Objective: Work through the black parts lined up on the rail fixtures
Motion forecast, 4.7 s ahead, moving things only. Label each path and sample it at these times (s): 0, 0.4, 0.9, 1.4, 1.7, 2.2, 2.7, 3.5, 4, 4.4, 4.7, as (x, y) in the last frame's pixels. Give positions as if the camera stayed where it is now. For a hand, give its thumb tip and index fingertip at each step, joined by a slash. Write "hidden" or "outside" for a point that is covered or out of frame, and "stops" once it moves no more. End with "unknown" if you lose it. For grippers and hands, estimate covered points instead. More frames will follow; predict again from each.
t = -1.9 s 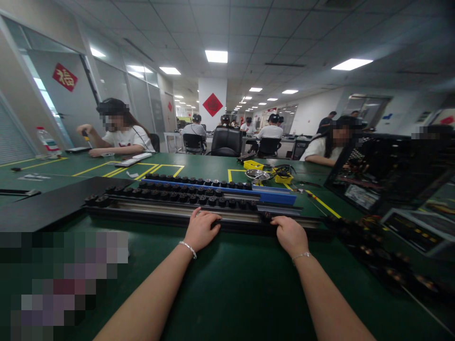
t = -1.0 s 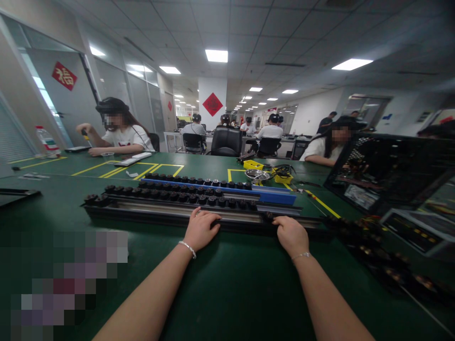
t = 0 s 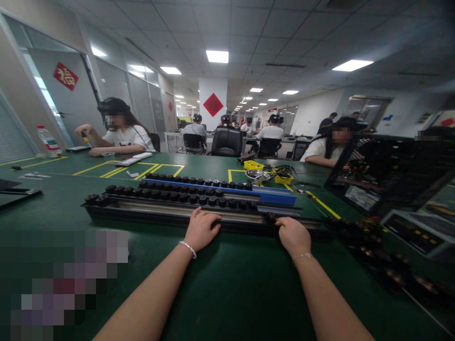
black round knob part: (270, 218) (272, 218) (272, 217) (274, 218) (275, 218) (277, 218) (278, 218) (279, 219) stops
right hand: (285, 225)/(274, 225) (286, 225)/(275, 225) (286, 225)/(275, 225) (287, 225)/(278, 226) (288, 225)/(279, 226) (289, 226)/(280, 226) (290, 227)/(281, 225) (291, 227)/(283, 226) (293, 227)/(284, 226) (294, 227)/(285, 226) (294, 224)/(288, 222)

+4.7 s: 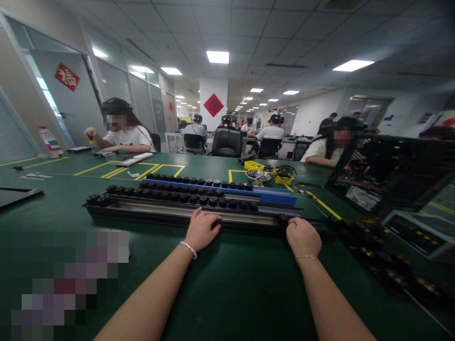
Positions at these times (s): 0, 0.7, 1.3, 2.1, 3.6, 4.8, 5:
black round knob part: (282, 220) (287, 219) (289, 219) (294, 219) (300, 220) (307, 221) (307, 221)
right hand: (294, 224)/(288, 223) (281, 220)/(285, 215) (284, 220)/(289, 215) (289, 221)/(294, 216) (294, 221)/(301, 216) (301, 222)/(306, 216) (302, 222)/(307, 216)

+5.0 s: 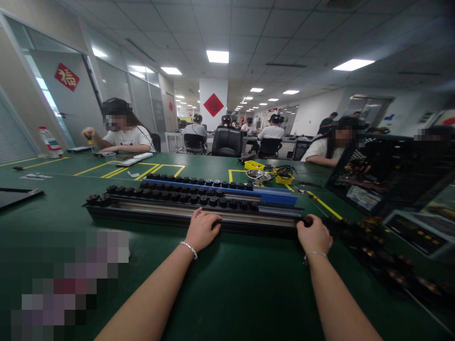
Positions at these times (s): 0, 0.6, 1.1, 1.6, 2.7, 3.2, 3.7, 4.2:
black round knob part: (308, 221) (312, 222) (316, 223) (319, 223) (324, 224) (327, 225) (330, 225) (333, 226)
right hand: (302, 222)/(307, 216) (304, 222)/(313, 217) (307, 222)/(317, 218) (310, 223)/(316, 219) (315, 223)/(321, 222) (318, 223)/(324, 222) (320, 223)/(326, 222) (324, 224)/(331, 222)

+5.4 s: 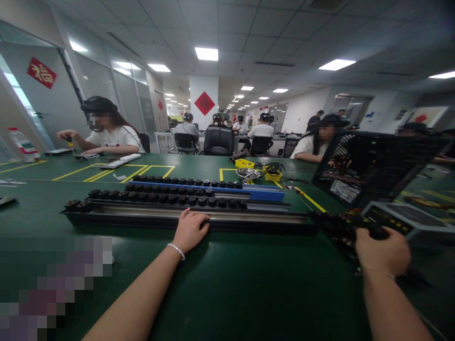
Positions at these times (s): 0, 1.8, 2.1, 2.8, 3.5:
black round knob part: hidden hidden hidden (85, 204) (98, 205)
left hand: (208, 224)/(210, 221) (102, 203)/(92, 204) (98, 205)/(89, 202) (104, 206)/(94, 205) (106, 209)/(101, 203)

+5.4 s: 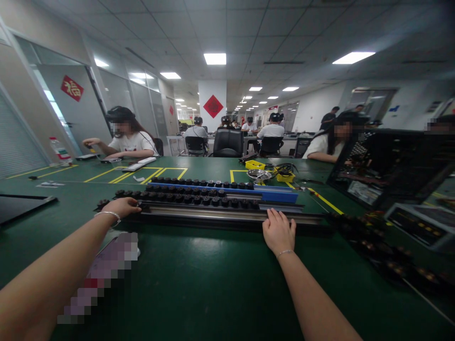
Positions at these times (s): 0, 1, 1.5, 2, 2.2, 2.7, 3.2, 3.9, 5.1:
black round knob part: (144, 206) (148, 206) (151, 206) (152, 206) (153, 206) (154, 206) (155, 205) stops

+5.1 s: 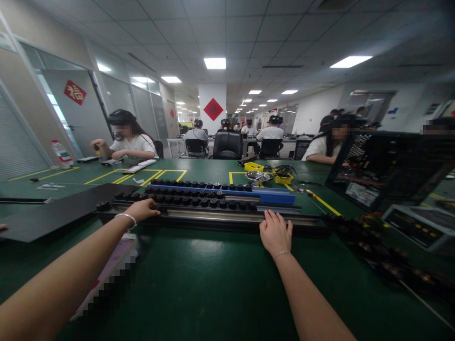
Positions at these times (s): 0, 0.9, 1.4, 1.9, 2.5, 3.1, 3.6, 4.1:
black round knob part: (157, 207) (160, 208) (163, 207) (166, 208) (168, 209) (170, 209) stops
left hand: (160, 212)/(156, 209) (164, 213)/(160, 209) (168, 213)/(163, 210) (169, 212)/(163, 211) (175, 209)/(167, 209) (175, 209)/(169, 208) stops

